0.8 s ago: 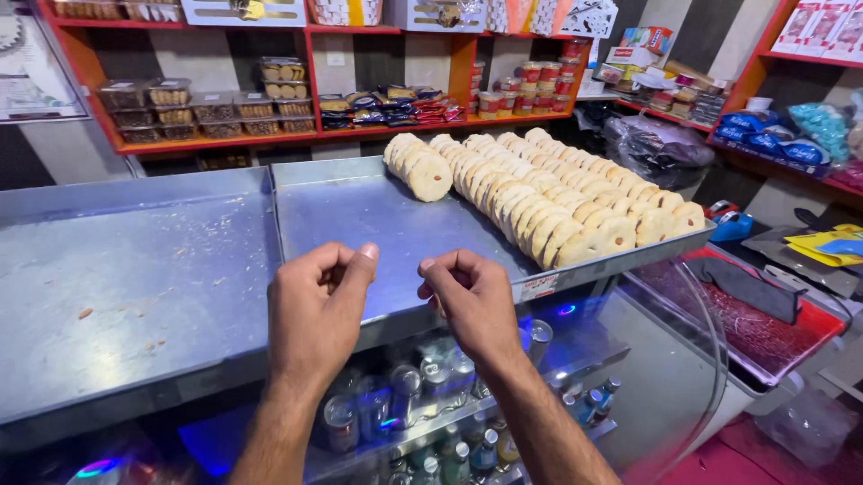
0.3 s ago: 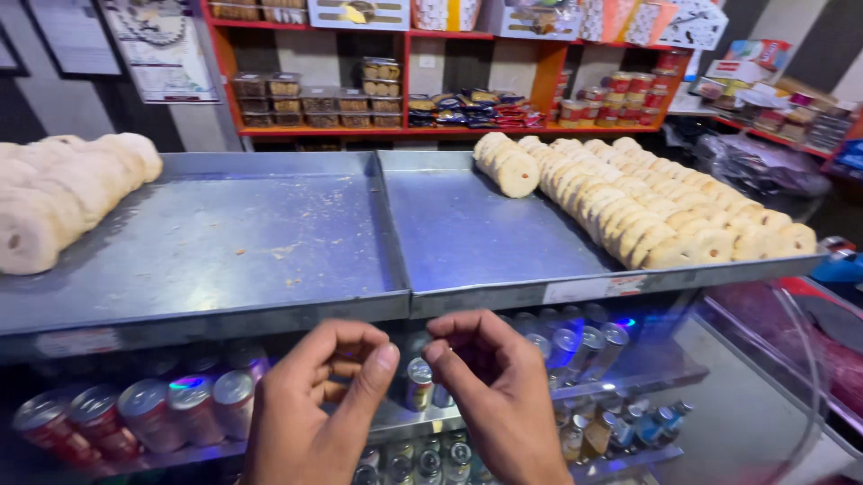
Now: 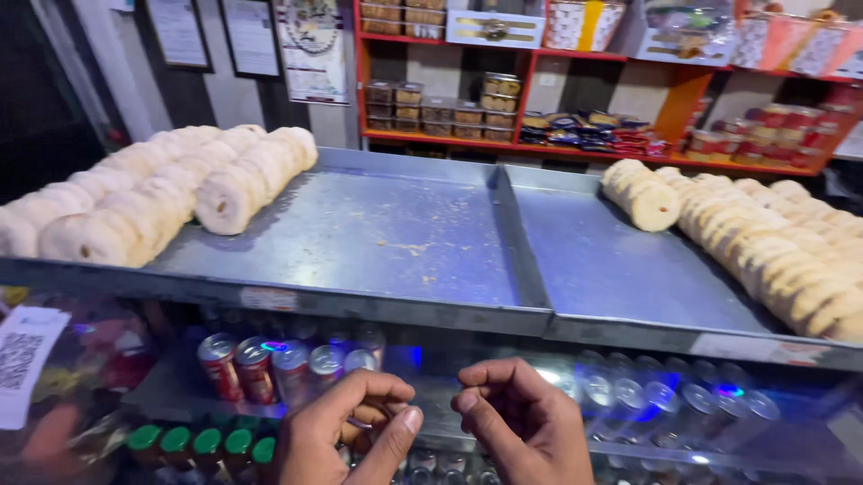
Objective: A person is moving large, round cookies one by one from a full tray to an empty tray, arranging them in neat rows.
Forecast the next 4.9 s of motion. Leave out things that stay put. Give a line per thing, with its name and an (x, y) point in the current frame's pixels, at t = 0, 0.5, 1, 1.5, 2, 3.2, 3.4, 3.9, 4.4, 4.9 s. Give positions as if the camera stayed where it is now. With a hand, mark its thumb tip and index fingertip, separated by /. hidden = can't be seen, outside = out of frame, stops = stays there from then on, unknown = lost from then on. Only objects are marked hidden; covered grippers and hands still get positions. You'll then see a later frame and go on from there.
large round almond-topped cookie: (222, 206) (222, 206) (222, 206) (222, 206) (220, 204) (237, 193) (237, 192) (240, 195) (234, 198) (247, 210)
left hand: (414, 410)/(414, 397) (192, 306)/(207, 296) (184, 241)/(184, 202) (212, 217)/(211, 171) (215, 222)/(214, 177) (227, 197)/(214, 162) (217, 190)/(205, 163) (224, 201)/(220, 174) (230, 209)/(225, 176) (238, 216)/(247, 185)
right hand: (461, 396)/(461, 384) (259, 315)/(265, 310) (236, 242)/(249, 230) (236, 233)/(271, 224) (243, 221)/(269, 218) (251, 173)/(261, 180) (252, 183)/(266, 188) (233, 192)/(261, 179) (236, 198)/(268, 179) (249, 213)/(278, 187)

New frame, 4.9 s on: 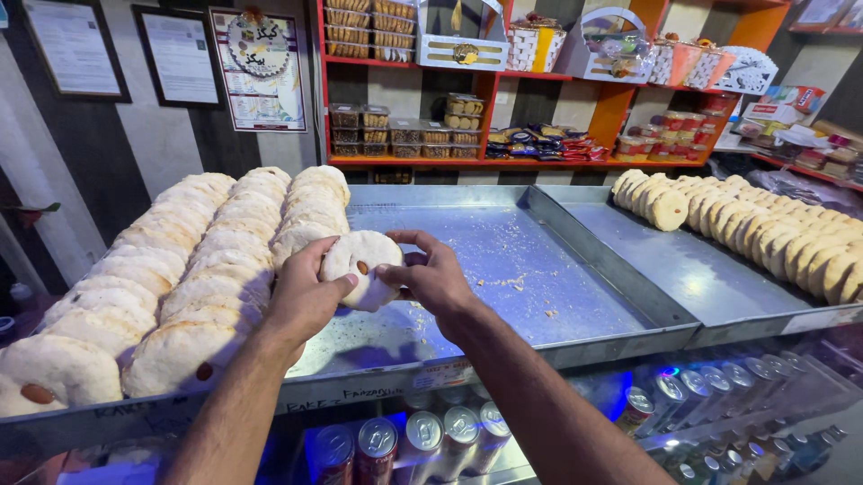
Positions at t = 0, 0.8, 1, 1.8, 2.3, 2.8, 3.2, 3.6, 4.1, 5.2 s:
large round almond-topped cookie: (361, 268) (431, 341) (452, 352) (754, 281) outside (823, 204) (738, 200) (714, 194) stops
left hand: (358, 276)/(344, 239) (390, 360)/(371, 306) (422, 418)/(380, 334) (633, 348)/(591, 294) (766, 274)/(745, 239) (711, 235)/(697, 210) (681, 234)/(666, 215) (669, 224)/(661, 208) (661, 225)/(647, 215) (660, 229)/(645, 222)
right hand: (376, 271)/(387, 237) (430, 352)/(437, 293) (451, 377)/(459, 319) (695, 347)/(693, 312) (793, 292)/(799, 250) (736, 249)/(746, 200) (680, 246)/(695, 205) (666, 240)/(686, 201) stops

